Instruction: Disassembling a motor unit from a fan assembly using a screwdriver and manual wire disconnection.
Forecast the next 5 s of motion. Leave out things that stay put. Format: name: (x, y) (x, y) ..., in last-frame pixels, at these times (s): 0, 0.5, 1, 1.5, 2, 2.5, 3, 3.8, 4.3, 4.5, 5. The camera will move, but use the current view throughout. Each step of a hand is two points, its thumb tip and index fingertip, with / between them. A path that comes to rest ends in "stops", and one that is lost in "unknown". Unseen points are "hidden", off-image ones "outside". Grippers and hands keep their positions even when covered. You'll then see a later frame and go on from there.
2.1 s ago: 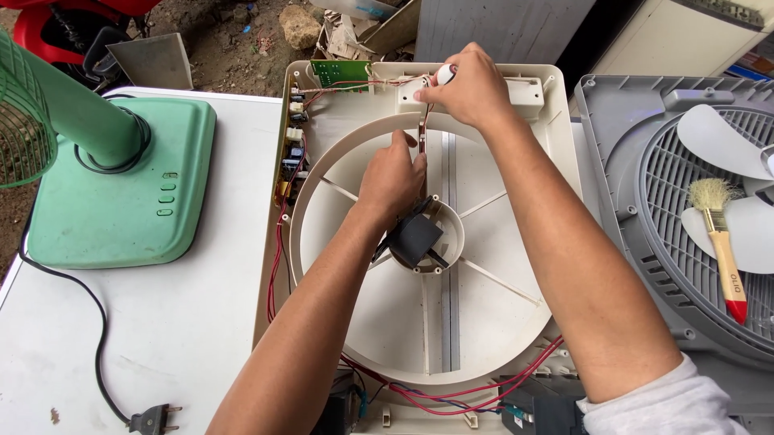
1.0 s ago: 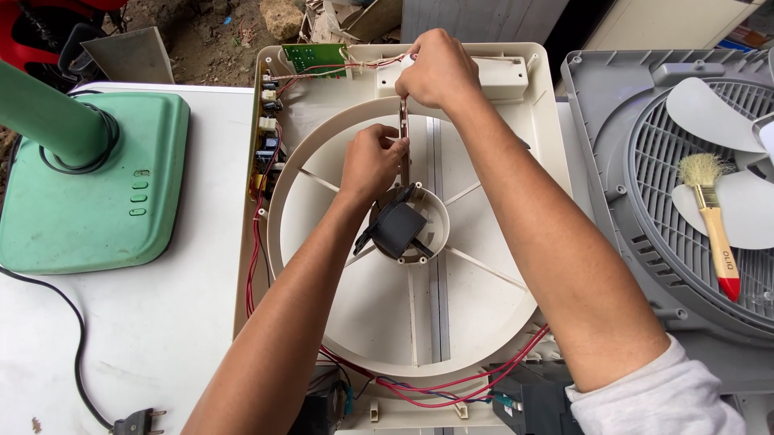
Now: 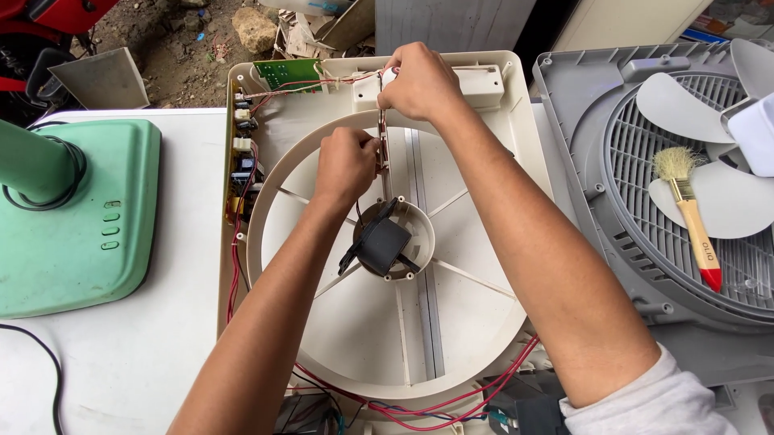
screwdriver with stars-and-stripes handle: (392, 77) (393, 77) (428, 98) (469, 121) (466, 139) (447, 143) (461, 137) (423, 139) (400, 141) (409, 139) (415, 144)
left hand: (373, 144)/(366, 166) (378, 144)/(381, 146) (376, 147)/(381, 148) (384, 153)/(382, 145) (386, 155)/(379, 145) (388, 162)/(381, 157) (382, 176)/(382, 177) (387, 167)/(379, 174) (396, 166)/(382, 178) (400, 161)/(375, 149) (397, 166)/(385, 157)
right hand: (385, 108)/(385, 81) (397, 104)/(386, 91) (398, 108)/(398, 102) (410, 115)/(415, 114) (386, 139)/(408, 147) (382, 142)/(400, 154) (395, 144)/(399, 141) (399, 155)/(396, 161) (398, 165)/(392, 167) (403, 160)/(397, 159) (403, 161)/(400, 161)

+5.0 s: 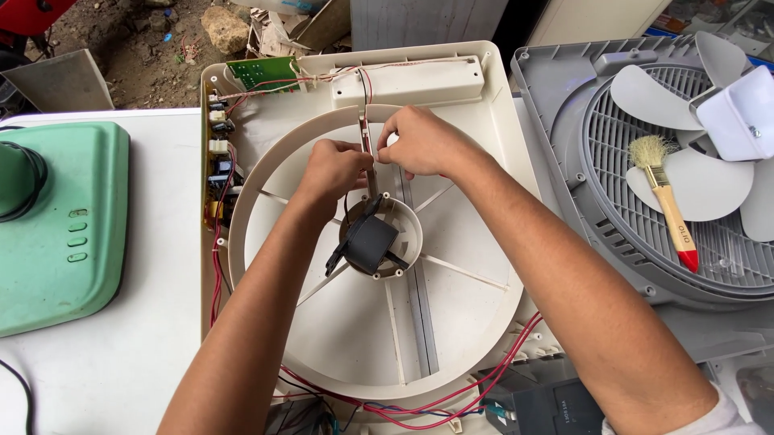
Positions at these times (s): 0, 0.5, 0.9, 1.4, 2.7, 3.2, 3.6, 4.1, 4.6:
beige plastic fan housing: (379, 238) (379, 238) (379, 238) (379, 238) (374, 232) (369, 231) (355, 222) (342, 193) (382, 190)
black fan motor: (369, 242) (369, 242) (369, 242) (369, 242) (363, 237) (359, 237) (344, 227) (333, 211) (390, 222)
screwdriver with stars-and-stripes handle: (395, 140) (449, 176) (490, 184) (718, 166) (453, 331) stops
black lead-acid battery: (550, 405) (550, 405) (550, 405) (550, 405) (550, 405) (550, 405) (543, 404) (544, 388) (544, 350)
black lead-acid battery: (300, 419) (300, 419) (300, 419) (300, 419) (300, 419) (300, 419) outside outside outside
left hand: (377, 164)/(365, 156) (375, 165)/(371, 161) (371, 161)/(372, 154) (385, 157)/(369, 176) (393, 173)/(384, 175) (380, 164)/(371, 175) (360, 146)/(351, 158) (337, 78)/(332, 100) (365, 101)/(356, 106)
right hand: (383, 158)/(381, 158) (382, 154)/(381, 158) (419, 125)/(421, 131) (683, 62)/(719, 42) (514, 169)/(502, 161) outside/(509, 339) (489, 408)/(541, 360) (491, 384)/(549, 357) (493, 360)/(557, 338)

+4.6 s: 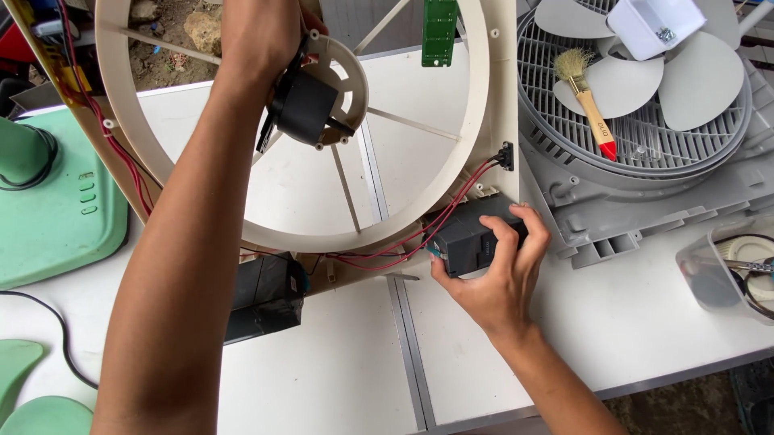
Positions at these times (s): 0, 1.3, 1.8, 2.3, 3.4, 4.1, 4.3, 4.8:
beige plastic fan housing: (308, 99) (301, 77) (260, 65) (273, 51) (280, 78) (271, 77) (262, 72) (277, 74)
black fan motor: (302, 106) (304, 68) (271, 68) (287, 72) (304, 162) (278, 170) (262, 166) (289, 162)
screwdriver with stars-and-stripes handle: (403, 277) (391, 232) (415, 185) (465, 232) (487, 204) (445, 179) (428, 171) (483, 173)
black lead-acid battery: (478, 236) (433, 154) stops
black lead-acid battery: (262, 297) (287, 252) (281, 273) stops
left hand: (288, 30)/(282, 36) (291, 146)/(296, 153) (272, 139)/(280, 147) (267, 3)/(285, 26) outside outside outside outside
right hand: (440, 255)/(483, 220) (406, 256)/(406, 254) (429, 220)/(429, 209) (497, 258)/(501, 265) (517, 236)/(523, 258) (473, 218)/(482, 246) (456, 216)/(470, 245) (468, 234)/(448, 205)

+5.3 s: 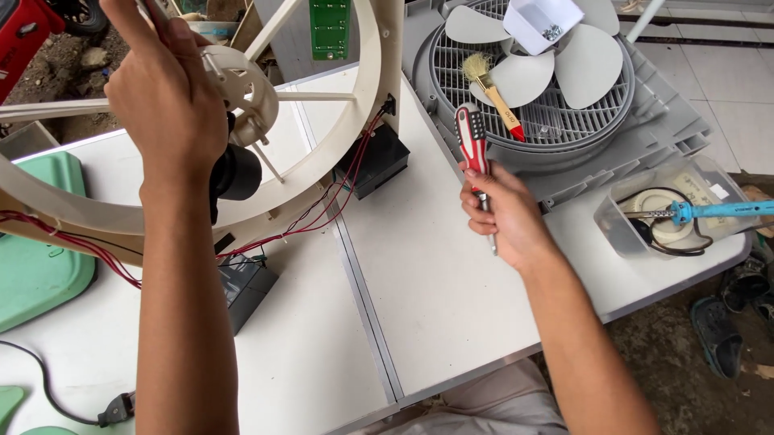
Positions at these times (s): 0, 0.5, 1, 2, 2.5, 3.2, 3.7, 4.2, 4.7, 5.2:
beige plastic fan housing: (230, 103) (228, 94) (223, 81) (170, 47) (146, 36) (150, 39) (146, 38) (152, 36) stops
black fan motor: (237, 174) (236, 169) (238, 162) (214, 164) (186, 150) (185, 151) (181, 149) (188, 153) (185, 155) (180, 147)
left hand: (174, 21)/outside (170, 22)/outside (170, 18)/outside (171, 22)/(161, 25) (117, 2)/outside outside/(142, 27) outside/(152, 24) outside/(155, 23) outside/(162, 22) outside/(164, 20)
right hand: (470, 175)/(460, 167) (495, 162)/(500, 148) (502, 164)/(502, 150) outside outside outside outside outside outside outside

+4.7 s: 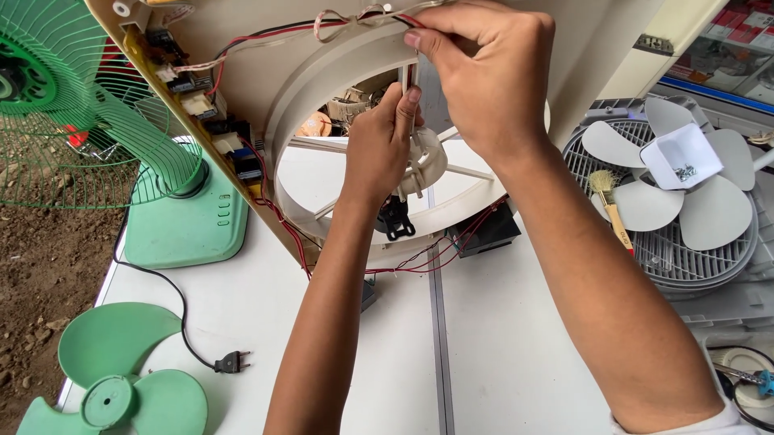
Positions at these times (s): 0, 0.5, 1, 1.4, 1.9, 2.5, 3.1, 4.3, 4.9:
black fan motor: (392, 215) (391, 209) (390, 206) (403, 220) (413, 184) (417, 176) (421, 175) (417, 180) (419, 165)
left hand: (412, 92)/(411, 122) (410, 103)/(413, 122) (413, 97)/(419, 114) (414, 93)/(424, 117) (416, 102)/(407, 125) (410, 150)/(418, 116) (418, 127)/(421, 133) (409, 136)/(409, 135) (415, 118)/(414, 126)
right hand: (409, 31)/(407, 22) (424, 41)/(428, 26) (375, 216)/(424, 188) (388, 239)/(421, 201) (399, 202)/(435, 173) (398, 194)/(430, 168) (419, 194)/(448, 138) (417, 74)/(408, 65) (475, 93)/(467, 77)

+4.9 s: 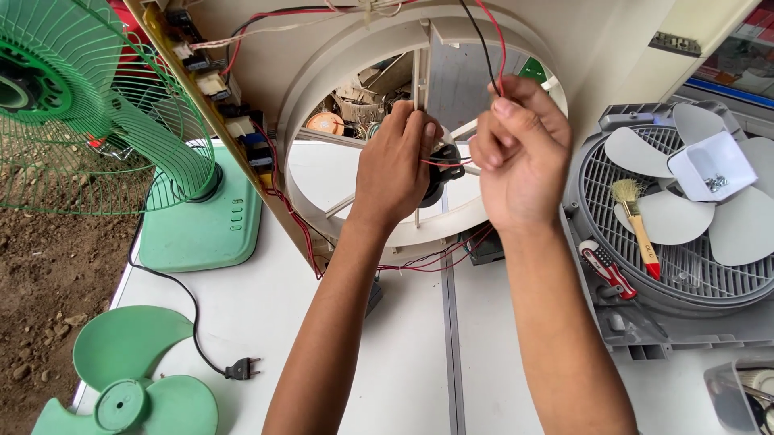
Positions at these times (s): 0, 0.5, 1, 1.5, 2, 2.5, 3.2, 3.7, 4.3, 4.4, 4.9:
beige plastic fan housing: (418, 133) (419, 135) (421, 141) (424, 145) (424, 145) (427, 144) (425, 143) (423, 148) stops
black fan motor: (435, 178) (437, 187) (446, 198) (441, 215) (473, 232) (579, 199) (650, 100) (592, 209) (480, 248) (462, 250) (428, 259)
left hand: (432, 129)/(430, 136) (461, 154)/(435, 136) (454, 152)/(437, 145) (474, 176)/(437, 149) (482, 183)/(438, 148) (468, 167)/(440, 151) (460, 166)/(436, 149) (457, 144)/(434, 145) (457, 163)/(443, 146) (446, 164)/(440, 146) (443, 148)/(439, 145)
right hand: (498, 107)/(490, 89) (493, 86)/(488, 79) unknown

